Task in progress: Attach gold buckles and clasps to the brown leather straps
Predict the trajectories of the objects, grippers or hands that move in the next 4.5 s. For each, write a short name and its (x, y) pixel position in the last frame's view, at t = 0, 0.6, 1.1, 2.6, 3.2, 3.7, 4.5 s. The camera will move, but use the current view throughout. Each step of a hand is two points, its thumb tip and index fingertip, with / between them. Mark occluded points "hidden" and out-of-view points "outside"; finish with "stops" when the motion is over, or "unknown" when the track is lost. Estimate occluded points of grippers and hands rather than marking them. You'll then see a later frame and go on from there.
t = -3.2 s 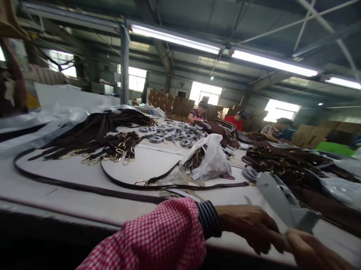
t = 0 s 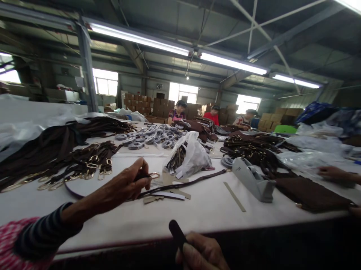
long brown leather strap: hidden (212, 224) (209, 215) (246, 223) (226, 238) (236, 249) (212, 239)
short brown strap with gold buckle and clasp: (134, 182) (153, 238) (159, 236) (159, 248) (145, 260) (207, 239) (196, 229)
left hand: (151, 180)/(146, 180) (220, 226)/(221, 222) (228, 236)/(220, 241) (235, 245)/(237, 262) (226, 238)/(226, 252) (220, 256)/(216, 245) (213, 245)/(209, 233)

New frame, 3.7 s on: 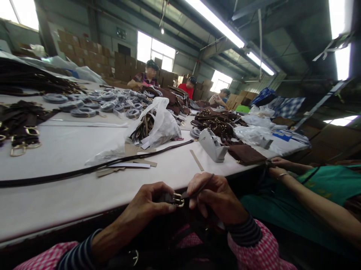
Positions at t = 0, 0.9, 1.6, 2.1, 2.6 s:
long brown leather strap: (191, 201) (171, 197) (159, 202) (161, 199) (158, 208)
short brown strap with gold buckle and clasp: (166, 198) (156, 193) (147, 199) (144, 200) (136, 215)
left hand: (177, 208)/(175, 200) (171, 202)/(169, 193) (162, 210)/(164, 202) (147, 209)/(145, 197) (151, 199)/(132, 219)
right hand: (197, 192)/(193, 191) (175, 187)/(182, 203) (165, 188)/(161, 202) (157, 206)/(156, 200) unknown

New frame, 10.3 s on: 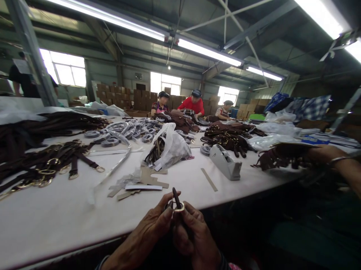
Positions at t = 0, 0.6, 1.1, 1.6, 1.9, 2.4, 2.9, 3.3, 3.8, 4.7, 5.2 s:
long brown leather strap: (177, 201) (196, 191) (215, 197) (213, 203) (197, 212) (195, 209) (193, 205) (202, 189) (205, 189) (200, 194) (187, 197)
short brown strap with gold buckle and clasp: (168, 209) (188, 222) (189, 230) (186, 229) (184, 227) (181, 217) (178, 208) (180, 207) (179, 207) (172, 213) (173, 208)
left hand: (172, 205)/(177, 194) (197, 214)/(198, 222) (195, 218)/(192, 232) (197, 219)/(199, 233) (194, 222)/(194, 235) unknown
right hand: (181, 207)/(176, 218) (191, 180)/(178, 190) (212, 185)/(202, 195) (200, 202)/(194, 212) (192, 208)/(191, 221) unknown

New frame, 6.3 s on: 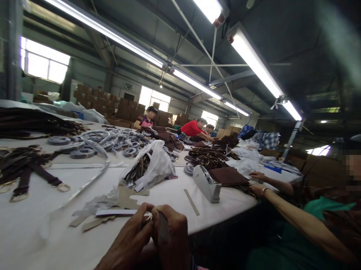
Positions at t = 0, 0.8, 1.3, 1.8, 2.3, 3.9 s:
long brown leather strap: (162, 227) (164, 220) (158, 220) (161, 225) (157, 229) (151, 239)
short brown strap with gold buckle and clasp: (147, 218) (126, 224) (119, 228) (116, 243) (133, 226) (112, 261)
left hand: (156, 226)/(156, 219) (151, 222)/(154, 210) (147, 218)/(149, 207) (154, 229)/(156, 219) (154, 232)/(153, 222) (146, 238)/(129, 251)
right hand: (155, 211)/(149, 218) (168, 197)/(168, 217) (158, 214)/(155, 222) (161, 214)/(163, 228) (157, 217)/(160, 233) unknown

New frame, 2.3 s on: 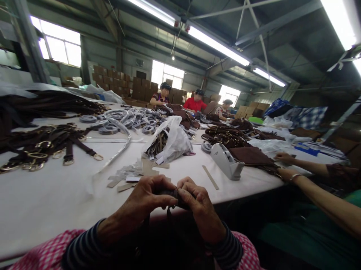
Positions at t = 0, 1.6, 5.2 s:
long brown leather strap: (180, 200) (176, 209) hidden
short brown strap with gold buckle and clasp: (158, 195) (142, 223) hidden
left hand: (178, 202)/(176, 193) (171, 208)/(156, 216) unknown

